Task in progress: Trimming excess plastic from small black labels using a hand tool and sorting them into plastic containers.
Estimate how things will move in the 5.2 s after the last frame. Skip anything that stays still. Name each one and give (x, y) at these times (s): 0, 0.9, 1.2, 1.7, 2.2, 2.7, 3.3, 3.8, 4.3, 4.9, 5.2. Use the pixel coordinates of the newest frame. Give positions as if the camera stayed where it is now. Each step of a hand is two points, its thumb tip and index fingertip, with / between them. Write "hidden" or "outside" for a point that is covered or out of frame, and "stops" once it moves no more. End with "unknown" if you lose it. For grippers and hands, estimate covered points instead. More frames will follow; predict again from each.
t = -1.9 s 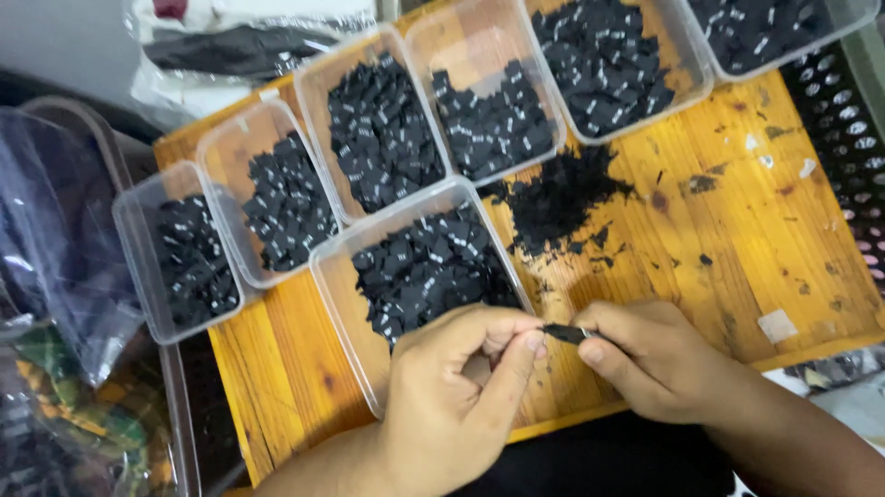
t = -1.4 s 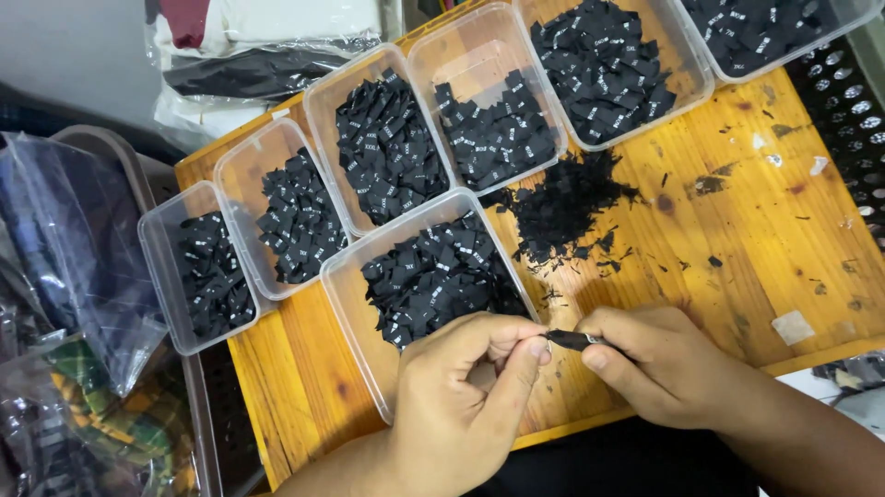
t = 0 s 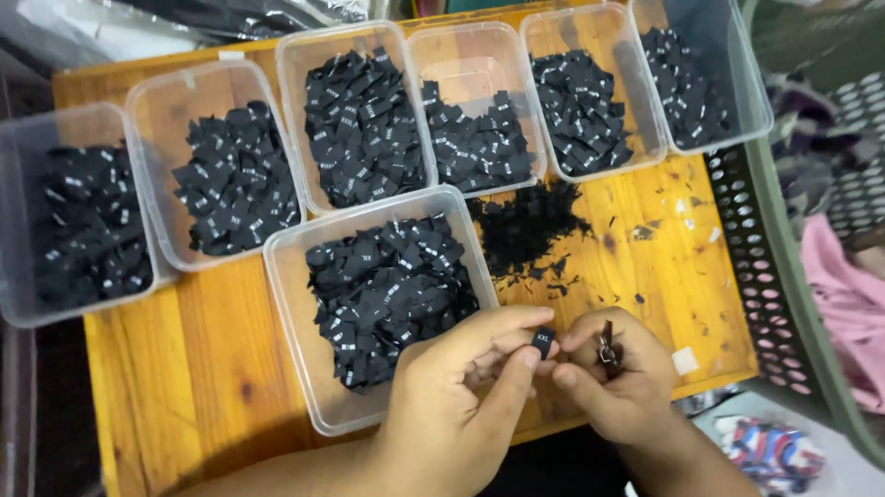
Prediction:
black and silver thread snips: (607, 351) (583, 351) (596, 328) (601, 329) (601, 327) (564, 353) (542, 354) stops
small black size label: (542, 341) (549, 329) (551, 326) (550, 342) (543, 339) (529, 328) (519, 332) stops
left hand: (532, 352)/(548, 315) (541, 354)/(551, 355) (534, 335)/(537, 345) (546, 345)/(557, 337) (548, 350)/(549, 341) (529, 334)/(530, 327) (520, 341)/(527, 335) stops
right hand: (561, 365)/(566, 345) (536, 366)/(538, 346) (552, 343)/(547, 340) (554, 347)/(555, 343) (592, 349)/(555, 338) (578, 365)/(544, 379) (547, 375)/(525, 374) (547, 369)/(526, 374) (549, 367)/(530, 374) (546, 365)/(527, 372) (554, 362)/(537, 376)

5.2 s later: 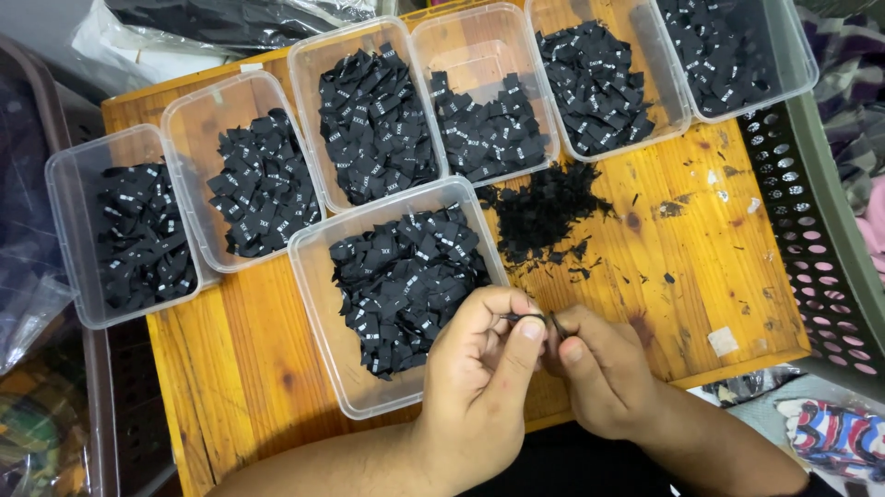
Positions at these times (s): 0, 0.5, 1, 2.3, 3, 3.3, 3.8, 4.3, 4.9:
black and silver thread snips: (557, 333) (594, 305) (600, 304) (593, 308) (589, 270) (597, 276) (602, 291) (557, 320) (532, 336)
small black size label: hidden hidden hidden hidden (384, 280) (401, 287) (417, 292) (447, 308) (486, 327)
left hand: (531, 325)/(537, 320) (316, 202)/(323, 189) (293, 215)/(303, 206) (360, 255)/(372, 251) (365, 258)/(397, 228) (370, 289)/(413, 250) (422, 303)/(435, 282) (461, 327)/(466, 318) (477, 334)/(483, 328)
right hand: (569, 346)/(555, 361) (604, 314)/(576, 321) (610, 312)/(576, 317) (600, 319)/(569, 320) (579, 290)/(563, 273) (579, 291)/(569, 273) (570, 299)/(571, 280) (559, 337)/(537, 312) (537, 355)/(516, 323)

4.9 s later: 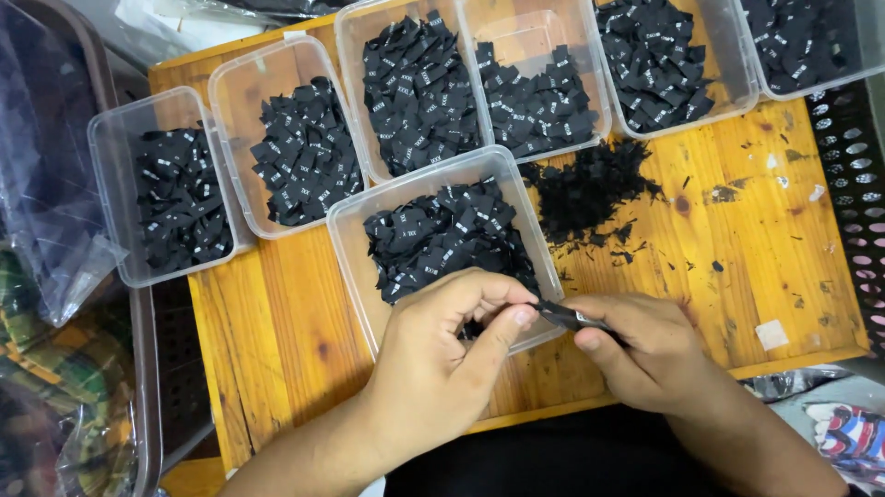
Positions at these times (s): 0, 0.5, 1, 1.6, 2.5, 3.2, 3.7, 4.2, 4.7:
black and silver thread snips: (575, 319) (578, 319) (585, 319) (623, 272) (594, 249) (613, 254) (615, 258) (620, 260) (625, 288)
left hand: (526, 312)/(532, 307) (535, 312)/(539, 307) (545, 313)/(548, 310) (531, 297)/(541, 286) (318, 183)/(312, 169) (293, 166)/(295, 146) (418, 237)/(458, 197) (467, 237)/(457, 234) (517, 299)/(508, 250)
right hand: (581, 339)/(558, 305) (583, 337)/(561, 305) (588, 336)/(563, 312) (629, 289)/(601, 273) (594, 261)/(611, 236) (597, 263)/(610, 233) (597, 267)/(613, 236) (601, 268)/(620, 237) (625, 297)/(607, 266)

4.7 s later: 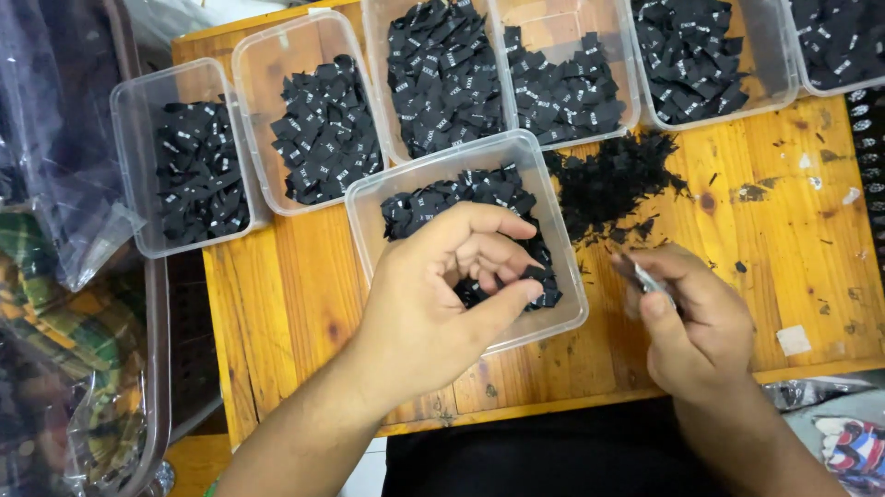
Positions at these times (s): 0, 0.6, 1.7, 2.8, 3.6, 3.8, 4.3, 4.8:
black and silver thread snips: (647, 283) (637, 316) (625, 318) (675, 282) (636, 318) stops
small black size label: (532, 276) (567, 292) (579, 298) (599, 307) (590, 300) stops
left hand: (538, 286)/(532, 236) (568, 307)/(561, 289) (573, 303)/(573, 301) (592, 313)/(596, 309) (583, 304)/(590, 302) (584, 307)/(585, 305) stops
right hand: (647, 292)/(629, 260) (634, 328)/(616, 290) (620, 331)/(605, 292) (679, 288)/(664, 266) (629, 328)/(617, 292) stops

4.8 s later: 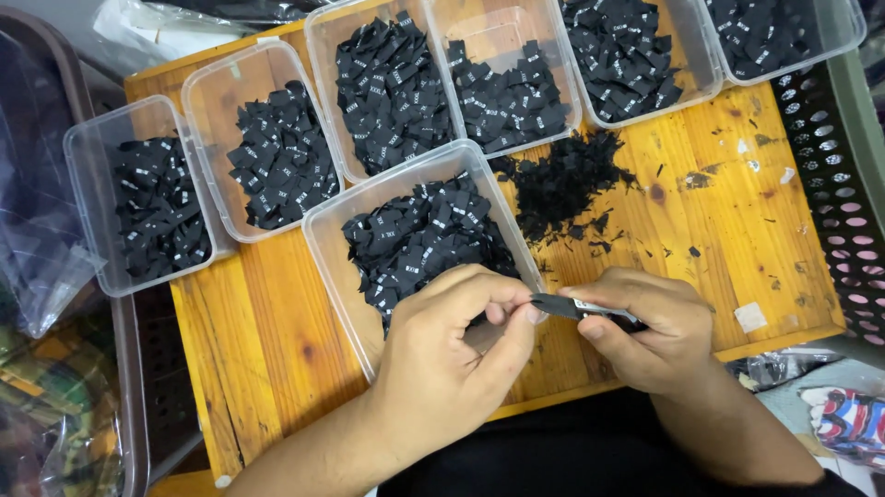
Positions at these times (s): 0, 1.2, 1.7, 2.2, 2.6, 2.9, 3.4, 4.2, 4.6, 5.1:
black and silver thread snips: (585, 311) (617, 288) (615, 292) (615, 299) (616, 303) (593, 322) (585, 315) stops
small black size label: (532, 300) (537, 279) (535, 283) (527, 287) (528, 289) (529, 305) stops
left hand: (529, 306)/(531, 308) (515, 302)/(549, 293) (521, 302)/(543, 305) (528, 305)/(538, 306) (534, 312)/(541, 304) (523, 308)/(529, 302) (522, 312)/(525, 310) stops
right hand: (580, 322)/(566, 290) (612, 301)/(603, 267) (614, 309)/(599, 270) (611, 320)/(596, 275) (607, 326)/(596, 279) (585, 335)/(578, 289) (579, 331)/(568, 289) stops

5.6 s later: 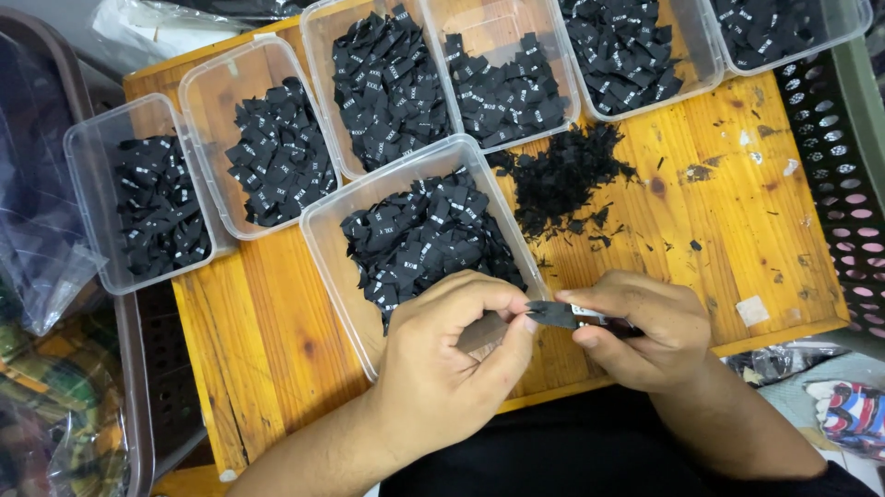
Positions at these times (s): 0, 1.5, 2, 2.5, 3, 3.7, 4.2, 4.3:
black and silver thread snips: (582, 318) (586, 318) (586, 318) (585, 319) (614, 300) (638, 242) (642, 238) (641, 234)
small black size label: (527, 311) (532, 312) (532, 310) (528, 315) (530, 310) (153, 198) hidden hidden
left hand: (528, 313)/(528, 309) (531, 315)/(533, 312) (532, 317)/(530, 315) (529, 317)/(529, 319) (527, 313)/(530, 312) (147, 202)/(121, 184) (129, 235)/(136, 227) (132, 238)/(137, 229)
right hand: (575, 332)/(566, 290) (580, 329)/(571, 290) (578, 327)/(570, 289) (578, 332)/(568, 290) (603, 315)/(594, 276) (642, 261)/(643, 231) stops

